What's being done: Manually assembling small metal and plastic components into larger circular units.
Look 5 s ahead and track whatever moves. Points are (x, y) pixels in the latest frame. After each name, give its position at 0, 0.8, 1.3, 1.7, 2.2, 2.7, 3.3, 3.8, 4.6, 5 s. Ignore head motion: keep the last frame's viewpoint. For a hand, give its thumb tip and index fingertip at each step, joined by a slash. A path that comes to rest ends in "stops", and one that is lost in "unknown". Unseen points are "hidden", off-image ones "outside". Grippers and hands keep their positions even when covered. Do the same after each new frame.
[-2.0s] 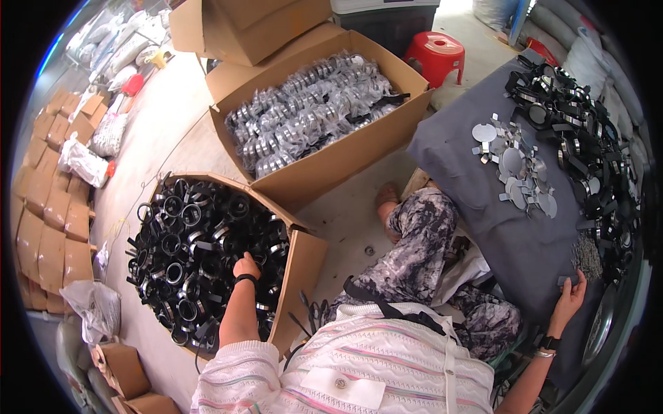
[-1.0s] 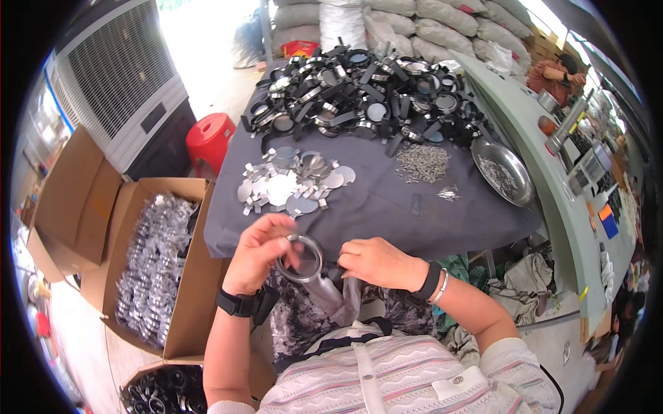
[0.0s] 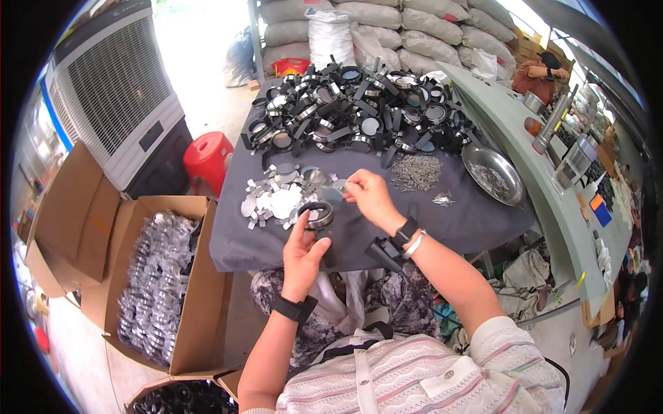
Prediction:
black and steel ring with handle: (316, 216) (350, 211) (352, 211) (349, 205) stops
round metal lid with tab: (330, 194) (341, 194) (348, 194) (352, 196) (351, 194) (351, 197) (351, 196) (349, 196) (353, 193) (357, 196)
small metal spring: hidden hidden hidden hidden hidden hidden (370, 203) (352, 208) hidden hidden
left hand: (327, 241)/(308, 212) (360, 225)/(339, 192) (358, 222)/(352, 202) (347, 216)/(349, 208) stops
right hand: (344, 185)/(346, 184) (360, 213)/(363, 206) (361, 215)/(359, 206) (369, 192)/(370, 194) (390, 176)/(390, 175) (393, 182)/(394, 181) (374, 199)/(373, 198) (360, 215)/(360, 210) (353, 216)/(354, 209) (433, 194)/(431, 192)

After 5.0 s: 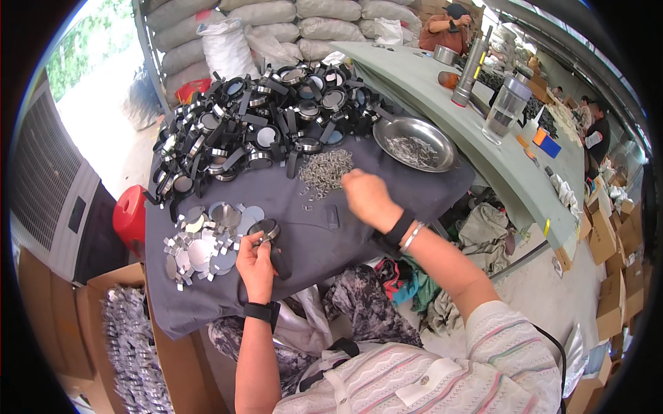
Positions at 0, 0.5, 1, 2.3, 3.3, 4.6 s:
right hand: (352, 189)/(349, 186) (370, 205)/(365, 204) (350, 200)/(350, 200) (273, 228)/(273, 231) (274, 230)/(275, 234) (283, 232)/(293, 224)

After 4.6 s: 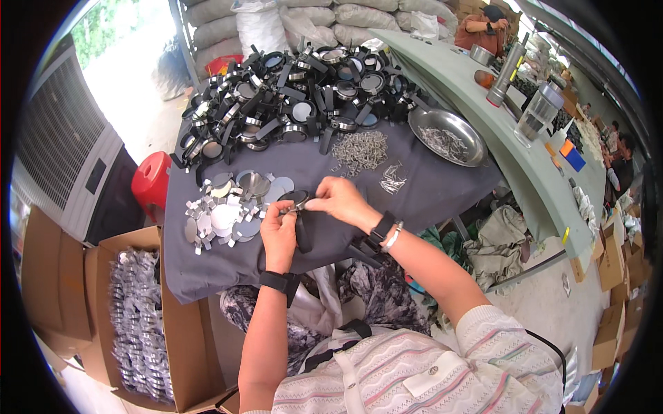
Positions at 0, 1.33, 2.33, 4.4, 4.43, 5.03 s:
black and steel ring with handle: (294, 202) (289, 215) (282, 102) hidden hidden hidden
small flat black tool: hidden (295, 211) (340, 201) (339, 209) (342, 207) (330, 202)
left hand: (292, 210)/(293, 203) (284, 225)/(281, 225) (269, 115)/(264, 114) outside outside (268, 278)/(273, 256)
right hand: (310, 205)/(322, 199) (295, 219)/(293, 210) (332, 206)/(338, 202) (335, 212)/(339, 206) (335, 208)/(337, 201) (302, 250)/(293, 234)

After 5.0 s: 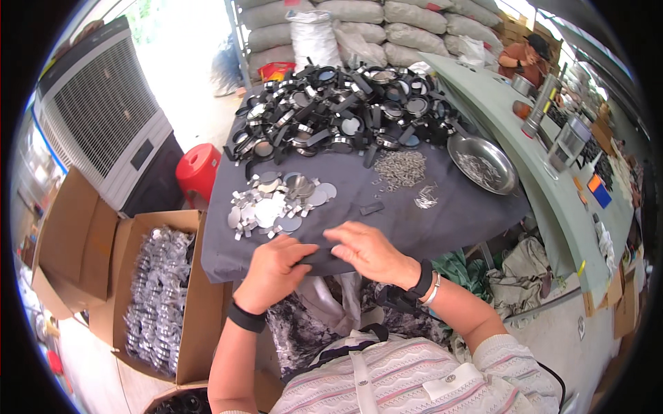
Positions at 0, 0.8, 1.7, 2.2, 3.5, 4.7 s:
black and steel ring with handle: (307, 255) (330, 209) (330, 208) (331, 208) (328, 209) (338, 208)
round metal lid with tab: hidden hidden hidden (319, 182) (326, 204) (338, 203)
left hand: (304, 267)/(313, 247) (340, 224)/(332, 207) (344, 226)/(334, 222) (341, 226)/(317, 199) (336, 223)/(332, 206) (334, 214)/(339, 208)
right hand: (339, 247)/(334, 232) (345, 204)/(346, 201) (295, 187)/(293, 183) (331, 176)/(334, 173) (345, 210)/(346, 204) (352, 213)/(355, 209)

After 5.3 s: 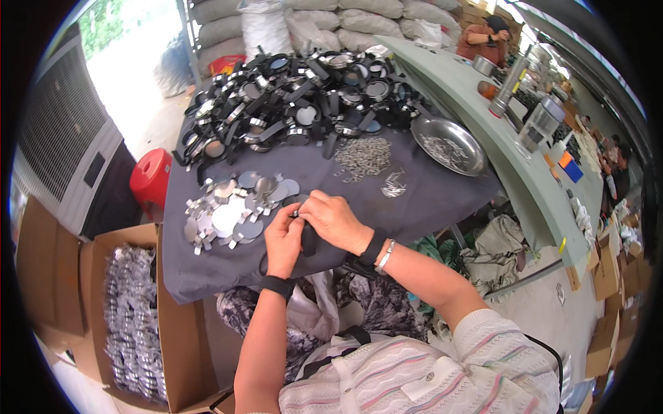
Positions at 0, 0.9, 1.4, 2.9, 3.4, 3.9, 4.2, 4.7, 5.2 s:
black and steel ring with handle: (297, 210) (299, 206) (298, 205) (299, 206) (297, 208) (298, 207) (288, 216) (285, 211) (282, 215)
left hand: (300, 217)/(301, 207) (296, 218)/(298, 209) (297, 218)/(299, 208) (294, 215)/(297, 208) (292, 216)/(296, 209) (293, 216)/(296, 208) (281, 221)/(284, 213) (277, 215)/(280, 207) (273, 213)/(274, 210)
right hand: (305, 214)/(308, 212) (400, 182)/(394, 177) (386, 188)/(385, 187) (336, 204)/(333, 205) (312, 210)/(309, 210) (309, 213)/(306, 214) (298, 216)/(296, 215) (294, 210)/(296, 203) (289, 217)/(295, 208)

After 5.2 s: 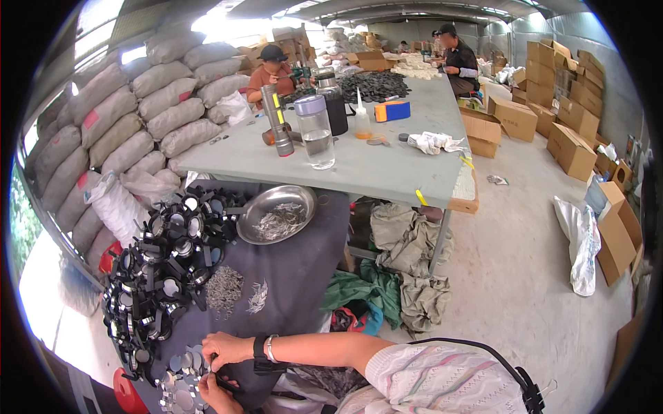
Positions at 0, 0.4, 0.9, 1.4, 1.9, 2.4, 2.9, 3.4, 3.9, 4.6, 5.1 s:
small flat black tool: hidden hidden hidden (229, 346) (232, 344) (218, 365) (210, 369) (213, 370) (211, 368) (207, 367) (216, 373)
left hand: (207, 375)/(207, 372) (209, 379)/(211, 370) (205, 376)/(206, 377) (209, 373)/(210, 373) (211, 373)/(212, 374) (216, 373)/(216, 373) (225, 375)/(216, 378) (224, 375)/(216, 376) (214, 374)/(214, 376) (220, 375)/(215, 377) (224, 378)/(219, 376)
right hand: (217, 371)/(214, 363) (214, 373)/(212, 362) (215, 374)/(213, 363) (241, 351)/(237, 341) (239, 341)/(230, 336) (225, 368)/(219, 365) (221, 374)/(214, 367) (221, 370)/(215, 365) (220, 368)/(214, 364) (218, 371)/(210, 364) (225, 372)/(214, 367)

